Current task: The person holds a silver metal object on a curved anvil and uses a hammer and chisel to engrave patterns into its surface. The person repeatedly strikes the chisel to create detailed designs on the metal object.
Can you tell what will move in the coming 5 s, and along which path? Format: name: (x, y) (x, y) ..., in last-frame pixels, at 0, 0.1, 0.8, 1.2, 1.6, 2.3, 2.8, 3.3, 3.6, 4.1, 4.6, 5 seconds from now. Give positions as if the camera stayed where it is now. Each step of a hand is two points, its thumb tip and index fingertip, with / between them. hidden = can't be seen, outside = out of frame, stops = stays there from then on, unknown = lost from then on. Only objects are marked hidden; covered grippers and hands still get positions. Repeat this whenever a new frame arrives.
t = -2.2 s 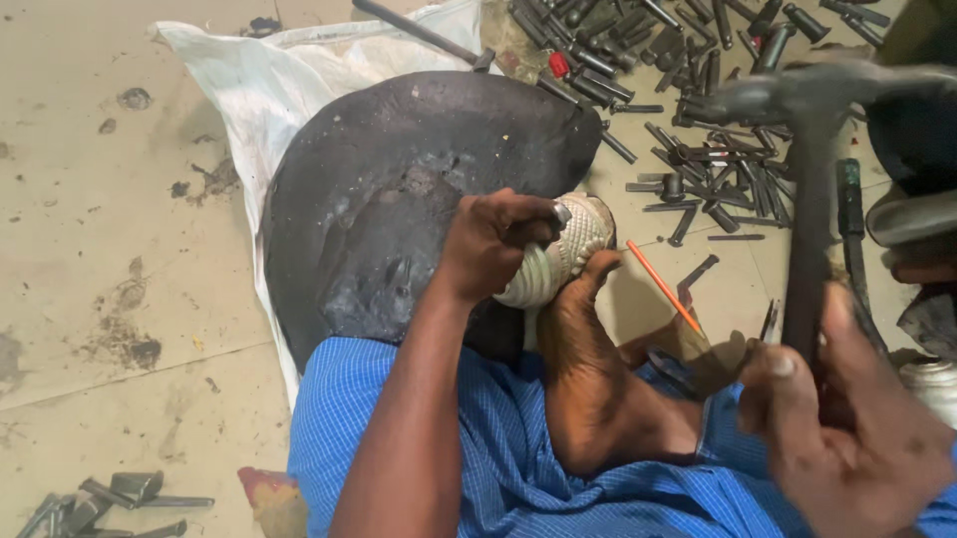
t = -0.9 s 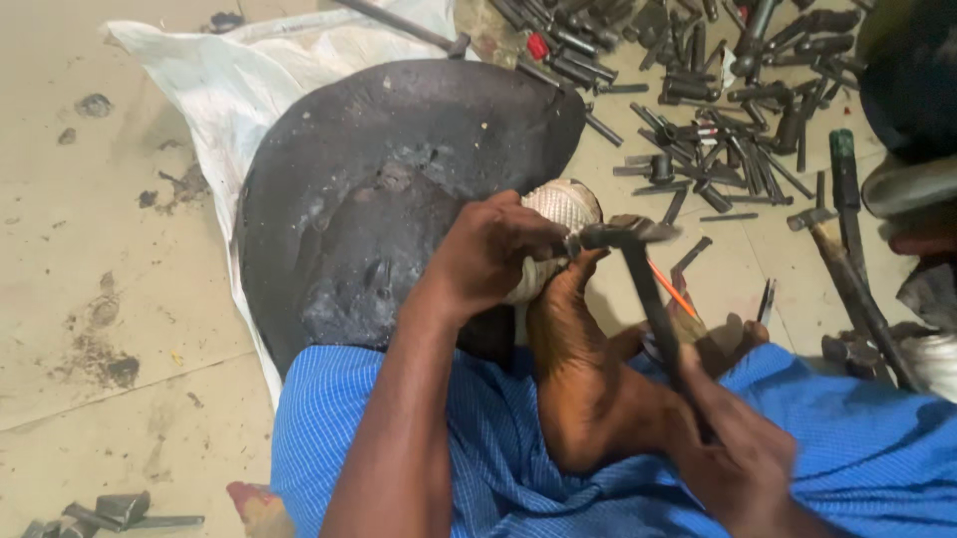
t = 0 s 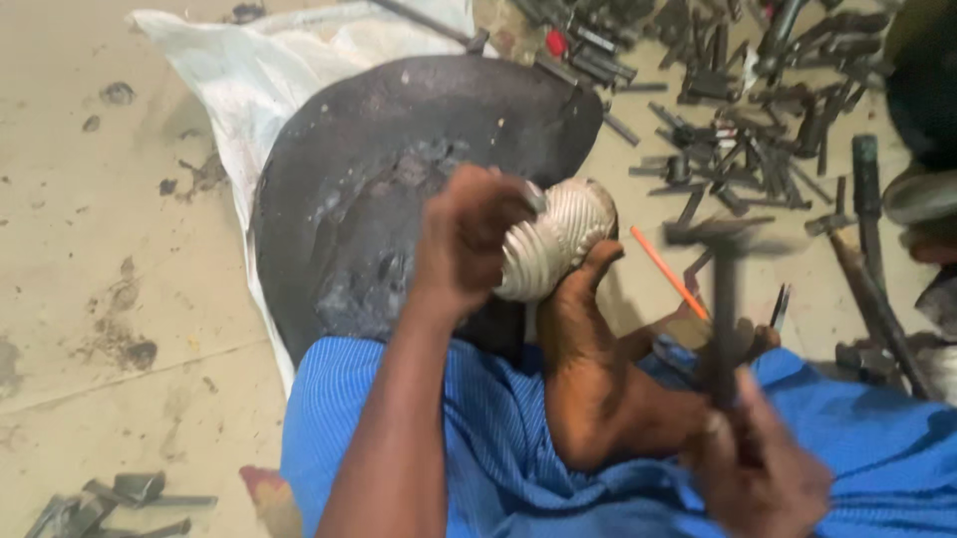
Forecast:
embossed silver vessel: (555, 239) (551, 238) (570, 233) (570, 233) (570, 233) (561, 230) (544, 230) (544, 232) (525, 236) stops
dark-handled hammer: (725, 311) (751, 282) (628, 257) (726, 274) (714, 310) (657, 194) (590, 127) (547, 130) (651, 173) (696, 175) (630, 185) (734, 107)
small steel chisel: (531, 199) (518, 179) (542, 209) (565, 229) (574, 239) (489, 196) (459, 189) (456, 194) (448, 174) (507, 177) (524, 178) (540, 177)
left hand: (545, 245)/(541, 208) (537, 222)/(529, 185) (516, 231)/(539, 201) (522, 245)/(557, 222) (528, 262)/(566, 237) (496, 196)/(498, 188) (465, 187)/(466, 185) (465, 196)/(463, 187) (459, 191)/(455, 163) (507, 187)/(517, 177) (519, 192)/(529, 164) (528, 193)/(538, 164)
right hand: (708, 413)/(736, 372) (738, 403)/(775, 359) (677, 357)/(688, 306) (716, 373)/(731, 328) (701, 397)/(725, 355) (625, 229)/(630, 223) (577, 181)/(604, 165) (562, 184)/(578, 164) (661, 241)/(670, 214) (755, 261)/(762, 191) (720, 265)/(706, 205) (779, 243)/(767, 178)

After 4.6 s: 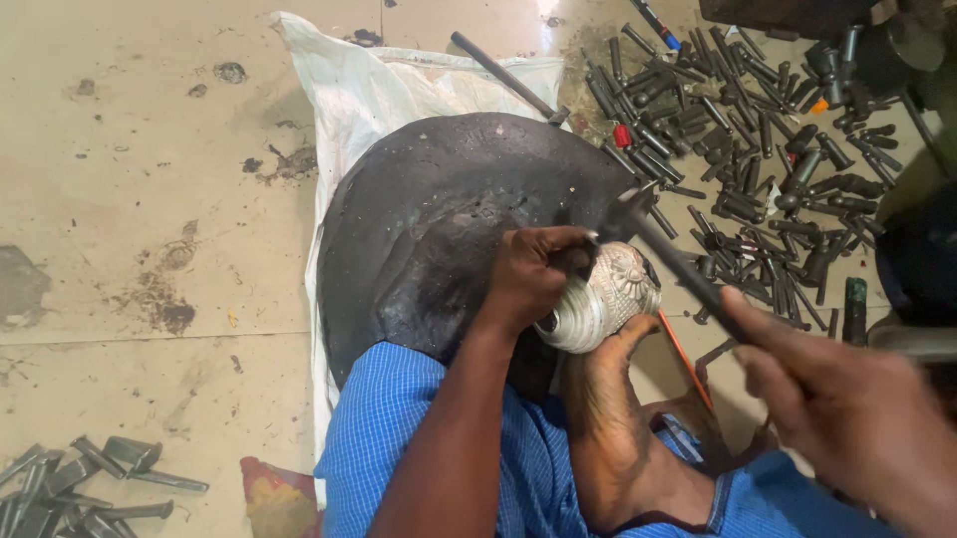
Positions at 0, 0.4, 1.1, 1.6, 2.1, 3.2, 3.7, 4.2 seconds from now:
dark-handled hammer: (688, 275) (795, 234) (910, 270) (785, 303) (720, 340) (868, 393) (708, 405) (818, 290)
small steel chisel: (588, 245) (603, 249) (616, 256) (623, 268) (631, 275) (642, 308) (640, 324) (589, 235)
left hand: (580, 256)/(596, 234) (588, 259)/(604, 237) (590, 269)/(614, 245) (600, 273)/(619, 252) (602, 282)/(626, 269) (614, 308)/(637, 304) (613, 326)/(639, 324) (589, 243)/(596, 222)
right hand: (761, 364)/(753, 309) (819, 356)/(813, 299) (802, 395)/(809, 335) (808, 424)/(831, 368) (769, 418)/(772, 378) (741, 480)/(760, 445) (715, 478)/(740, 439) (817, 398)/(842, 350)

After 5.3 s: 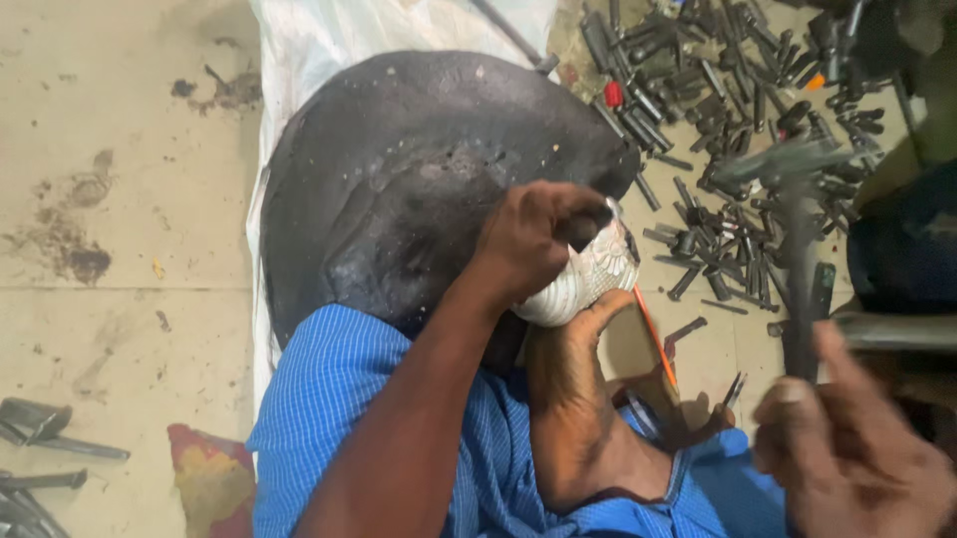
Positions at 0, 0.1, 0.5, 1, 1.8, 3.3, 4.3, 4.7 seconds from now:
dark-handled hammer: (799, 269) (823, 255) (697, 298) (770, 261) (699, 283) (625, 184) (683, 195) (708, 124)
small steel chisel: (603, 212) (602, 219) (609, 231) (590, 229) (589, 229) (495, 197) (550, 191) (563, 191)
left hand: (565, 234)/(603, 203) (566, 234)/(599, 204) (571, 242)/(603, 221) (552, 244)/(588, 216) (553, 246)/(588, 219) (502, 197)/(505, 191) (552, 206)/(562, 205) (559, 200)/(571, 201)
right hand: (780, 387)/(807, 331) (812, 381)/(844, 329) (756, 403)/(756, 363) (758, 392)/(754, 359) (730, 382)/(743, 317) (608, 229)/(637, 218) (760, 296)/(759, 224) (783, 237)/(798, 201)

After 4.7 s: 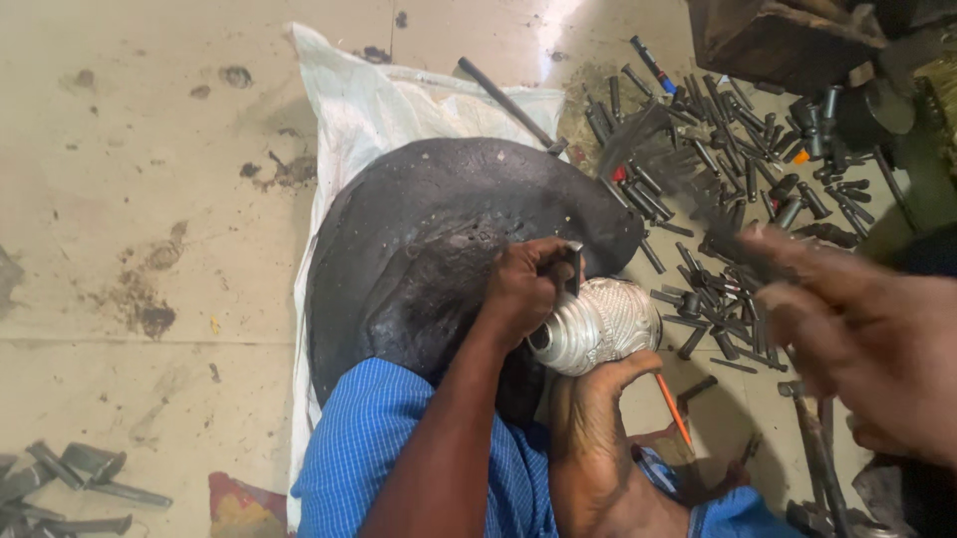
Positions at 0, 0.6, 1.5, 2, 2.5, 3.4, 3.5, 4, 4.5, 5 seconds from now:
embossed silver vessel: (597, 326) (597, 326) (597, 326) (597, 326) (597, 326) (600, 326) (597, 324) (607, 325) (621, 329) (621, 329)
dark-handled hammer: (700, 206) (695, 282) (704, 314) (806, 310) (826, 350) (833, 424) (790, 406) (661, 406) (706, 344) (627, 328)
small steel chisel: (574, 260) (585, 267) (599, 280) (604, 290) (606, 302) (519, 273) (501, 279) (500, 307) (525, 296) (529, 306)
left hand: (571, 267)/(582, 269) (575, 272)/(591, 268) (569, 293)/(604, 270) (568, 305)/(605, 279) (572, 310)/(606, 288) (539, 305)/(548, 281) (526, 298)/(528, 282) (521, 313)/(523, 290) (541, 307)/(549, 289) (541, 316)/(538, 295)
right hand: (773, 305)/(784, 272) (772, 358)/(766, 306) (782, 435)/(783, 371) (811, 449)/(804, 403) (814, 474)/(815, 438) (770, 523)/(798, 487) (747, 508)/(757, 472) (668, 477)/(667, 449) (742, 435)/(748, 372) (746, 442)/(689, 355)

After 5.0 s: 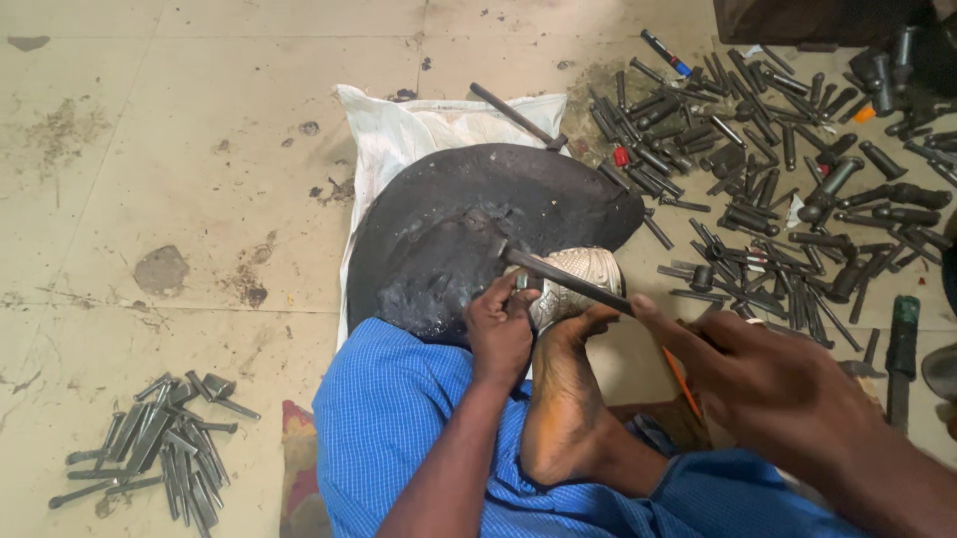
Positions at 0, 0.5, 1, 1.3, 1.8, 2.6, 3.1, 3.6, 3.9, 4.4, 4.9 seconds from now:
embossed silver vessel: (573, 285) (573, 285) (573, 285) (573, 285) (573, 285) (573, 285) (573, 285) (573, 302) (556, 297) (551, 289) (557, 289)
dark-handled hammer: (583, 287) (591, 308) (611, 287) (617, 263) (595, 296) (600, 311) (718, 286) (615, 238) (565, 237) (565, 216) (628, 227)
small steel chisel: (520, 281) (521, 287) (527, 289) (526, 292) (526, 283) (530, 298) (455, 308) (492, 276) (485, 291) (489, 283) (523, 290)
left hand: (531, 289)/(528, 271) (527, 296)/(532, 285) (523, 298)/(528, 287) (527, 304)/(531, 280) (528, 292)/(525, 284) (524, 302)/(521, 295) (472, 303)/(472, 293) (502, 276)/(513, 283) (491, 293)/(501, 291) (496, 287)/(507, 287) (525, 286)/(528, 280)
right hand: (707, 391)/(638, 306) (730, 392)/(651, 321) (726, 379)/(710, 357) (728, 379)/(701, 312) (717, 360)/(676, 308) (703, 379)/(674, 328) (673, 346)/(667, 332) (595, 296)/(599, 264) (581, 289)/(583, 265) (575, 263)/(572, 245) (597, 267)/(589, 261)

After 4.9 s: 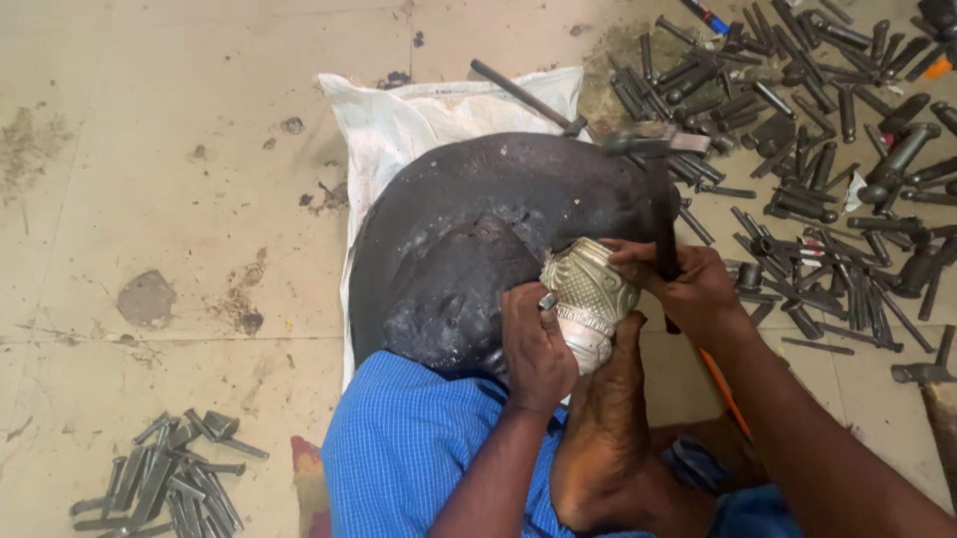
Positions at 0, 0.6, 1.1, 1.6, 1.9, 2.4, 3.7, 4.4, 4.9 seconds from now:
dark-handled hammer: (664, 221) (687, 255) (685, 326) (684, 332) (840, 238) (766, 299) (761, 340) (763, 337) (795, 339)
small steel chisel: (547, 303) (493, 276) (561, 292) (566, 296) (566, 298) (562, 294) (577, 302) (579, 303) (576, 312)
left hand: (550, 301)/(551, 291) (507, 290)/(509, 276) (565, 309)/(556, 294) (564, 311)/(561, 304) (559, 311)/(562, 297) (562, 311)/(562, 297) (573, 319)/(571, 304) (577, 318)/(570, 298) (577, 328)/(573, 306)
right hand: (628, 268)/(618, 262) (701, 313)/(707, 297) (755, 434)/(743, 371) (736, 424)/(730, 361) (770, 418)/(766, 348) (800, 422)/(807, 357) (799, 458)/(811, 395) (797, 460)/(803, 388) (803, 480)/(813, 430)

